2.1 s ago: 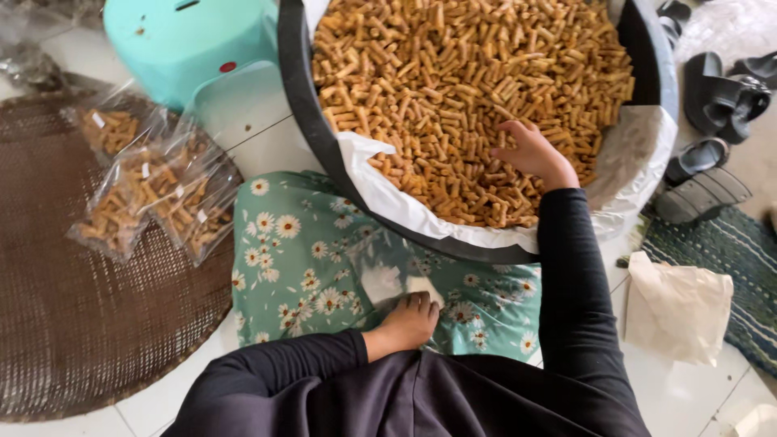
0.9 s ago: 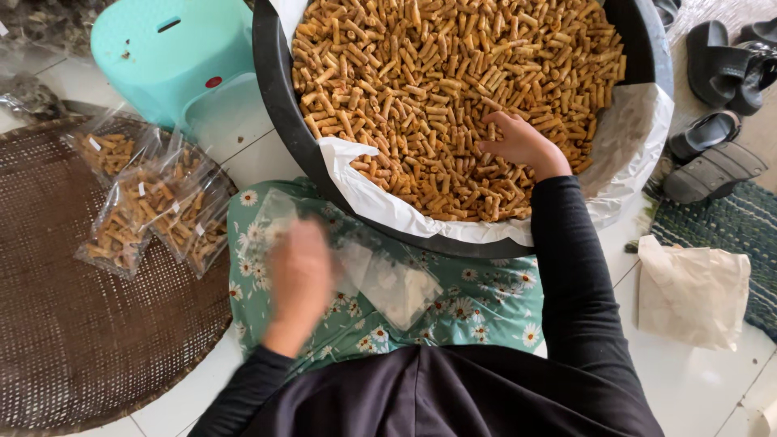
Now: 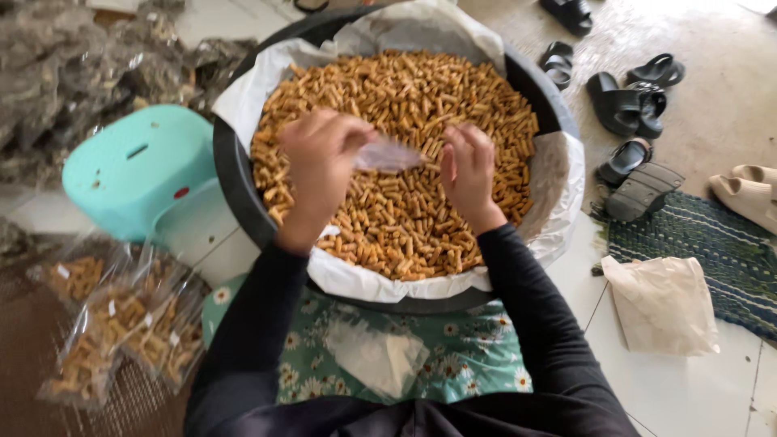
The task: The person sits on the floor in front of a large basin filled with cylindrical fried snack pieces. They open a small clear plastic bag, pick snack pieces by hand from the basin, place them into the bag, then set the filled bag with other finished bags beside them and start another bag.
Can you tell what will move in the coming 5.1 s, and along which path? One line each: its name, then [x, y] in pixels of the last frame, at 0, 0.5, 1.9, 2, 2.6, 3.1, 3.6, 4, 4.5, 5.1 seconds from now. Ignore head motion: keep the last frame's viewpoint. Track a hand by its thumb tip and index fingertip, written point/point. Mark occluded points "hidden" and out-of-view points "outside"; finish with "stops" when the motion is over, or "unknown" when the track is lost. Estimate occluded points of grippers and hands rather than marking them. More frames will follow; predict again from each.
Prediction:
small clear plastic bag: [386, 154] [401, 151] [365, 128] [357, 126] [400, 134] [408, 136] [406, 130] [399, 118] [399, 123] [406, 122]
handful of fried snack sticks: hidden hidden hidden hidden hidden [486, 178] [495, 82] [437, 53] [387, 139] [388, 140]
left hand: [374, 134]/[368, 132] [429, 134]/[425, 133] [324, 94]/[326, 80] [295, 101]/[309, 100] [335, 121]/[360, 127] [343, 131]/[374, 128] [336, 140]/[374, 134] [334, 146]/[375, 137] [335, 146]/[375, 129] [339, 141]/[380, 125]
right hand: [448, 148]/[450, 129] [437, 157]/[430, 141] [423, 172]/[395, 158] [453, 135]/[447, 122] [459, 195]/[486, 148] [477, 200]/[476, 166] [477, 85]/[481, 79] [420, 57]/[437, 32] [441, 44]/[409, 12] [489, 59]/[490, 48]

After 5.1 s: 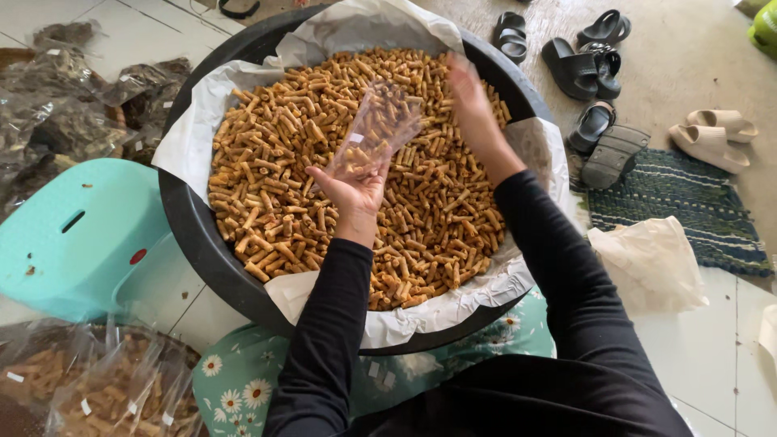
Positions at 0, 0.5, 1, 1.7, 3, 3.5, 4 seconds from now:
small clear plastic bag: [374, 134] [379, 139] [376, 134] [370, 132] outside [42, 409] [42, 409]
small clear plastic bag: hidden hidden hidden hidden hidden [354, 371] [375, 379]
left hand: [306, 170]/[347, 142] [308, 169]/[348, 144] [307, 168]/[346, 142] [298, 176]/[337, 144] outside [390, 399]/[387, 380] [425, 399]/[416, 380]
right hand: [460, 66]/[454, 48] [416, 194]/[414, 157] [419, 179]/[420, 170] [429, 36]/[374, 92] [411, 156]/[407, 159] [410, 157]/[404, 160] [385, 167]/[384, 167]

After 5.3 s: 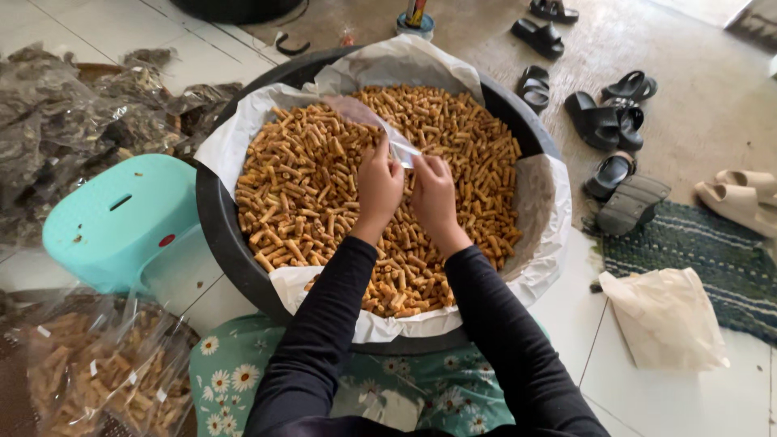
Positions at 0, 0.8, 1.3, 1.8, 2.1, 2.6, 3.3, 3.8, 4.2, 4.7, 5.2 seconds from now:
small clear plastic bag: [376, 127] [383, 174] [376, 189] [364, 170] [377, 168] [380, 163] [385, 151] [376, 153] [383, 149] [359, 154] [361, 153]
handful of fried snack sticks: hidden hidden hidden hidden hidden [453, 243] [459, 135] [402, 113] [365, 172] [342, 151] [342, 164]
left hand: [396, 161]/[384, 136] [372, 146]/[353, 130] [360, 143]/[337, 144] [305, 141]/[323, 150] [315, 145]/[342, 158] [308, 149]/[344, 163] [307, 159]/[355, 163] [309, 162]/[364, 156] [311, 167]/[356, 152] [317, 141]/[327, 135] [319, 157]/[329, 151]
right hand: [420, 172]/[413, 152] [380, 198]/[380, 158] [370, 215]/[365, 169] [426, 221]/[426, 197] [427, 247]/[437, 218] [439, 263]/[441, 214] [455, 161]/[452, 140] [397, 129]/[384, 111] [399, 66]/[389, 61] [354, 243]/[353, 205] [385, 251]/[377, 247]

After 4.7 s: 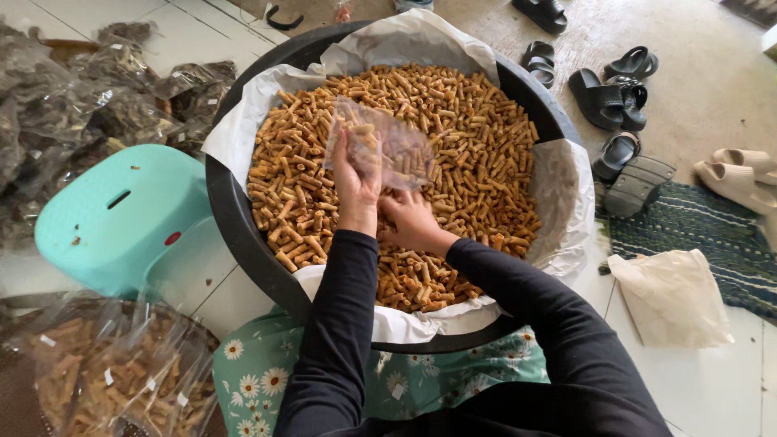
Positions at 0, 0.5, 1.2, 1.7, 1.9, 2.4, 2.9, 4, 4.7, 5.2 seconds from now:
small clear plastic bag: [379, 143] [379, 141] [377, 124] [379, 131] [375, 132] [387, 131] [235, 182] [38, 371] [28, 378] [28, 378]
left hand: [335, 129]/[344, 123] [335, 146]/[345, 139] [329, 141]/[343, 132] [334, 138]/[346, 134] [332, 141]/[339, 137] [346, 145]/[356, 131] [174, 216]/[186, 194] [35, 399]/[20, 396] [56, 400]/[58, 391] [96, 385]/[115, 351]
right hand: [376, 237]/[374, 197] [409, 244]/[400, 241] [413, 106]/[393, 90] [410, 259]/[403, 240] [425, 235]/[424, 233] [416, 111]/[417, 86] [427, 153]/[428, 143] [400, 213]/[395, 202] [392, 219]/[388, 208] [392, 225]/[386, 214]

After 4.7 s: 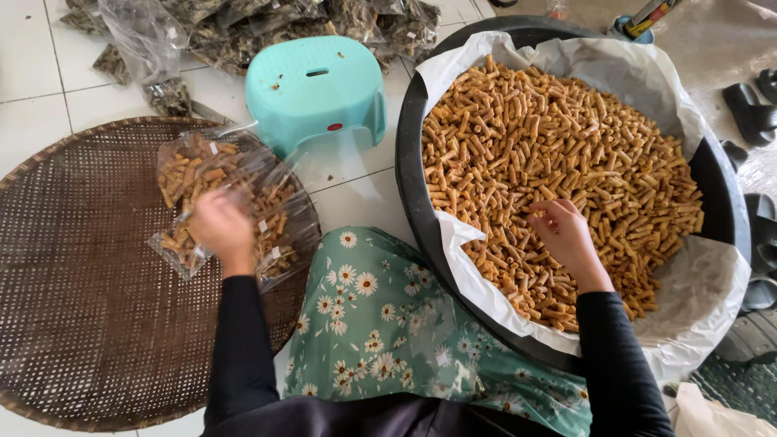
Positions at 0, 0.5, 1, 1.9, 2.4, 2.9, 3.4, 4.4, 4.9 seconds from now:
small clear plastic bag: hidden hidden hidden hidden hidden hidden hidden [455, 344] [478, 369]
clear bag filled with snacks: [192, 237] [186, 239] [193, 231] [165, 237] [217, 208] [213, 213] stops
left hand: [219, 194]/[222, 189] [234, 203]/[255, 186] [212, 203]/[220, 197] [106, 212]/[97, 204] [218, 201]/[172, 193] [250, 231]/[237, 227] [266, 237]/[234, 231] [458, 396]/[466, 368] [452, 370]/[458, 366]

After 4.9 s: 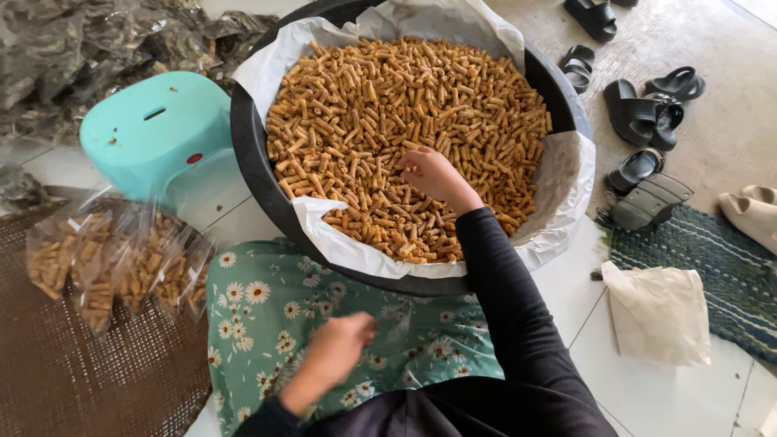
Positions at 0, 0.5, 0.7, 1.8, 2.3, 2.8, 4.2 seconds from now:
small clear plastic bag: [391, 325] [419, 91] [478, 140] [422, 97] [416, 80] [447, 84] [378, 77]
left hand: [368, 335]/[372, 330] [393, 87]/[385, 81] [445, 107]/[435, 98] [420, 119]/[402, 104] [436, 132]/[429, 107] [419, 93]/[440, 90] [310, 81]/[345, 77]
right hand: [402, 175]/[401, 163] [453, 106]/[444, 97] [520, 96]/[513, 84] [436, 108]/[432, 97] [421, 137]/[413, 113] [423, 115]/[426, 81] [356, 223]/[350, 180]

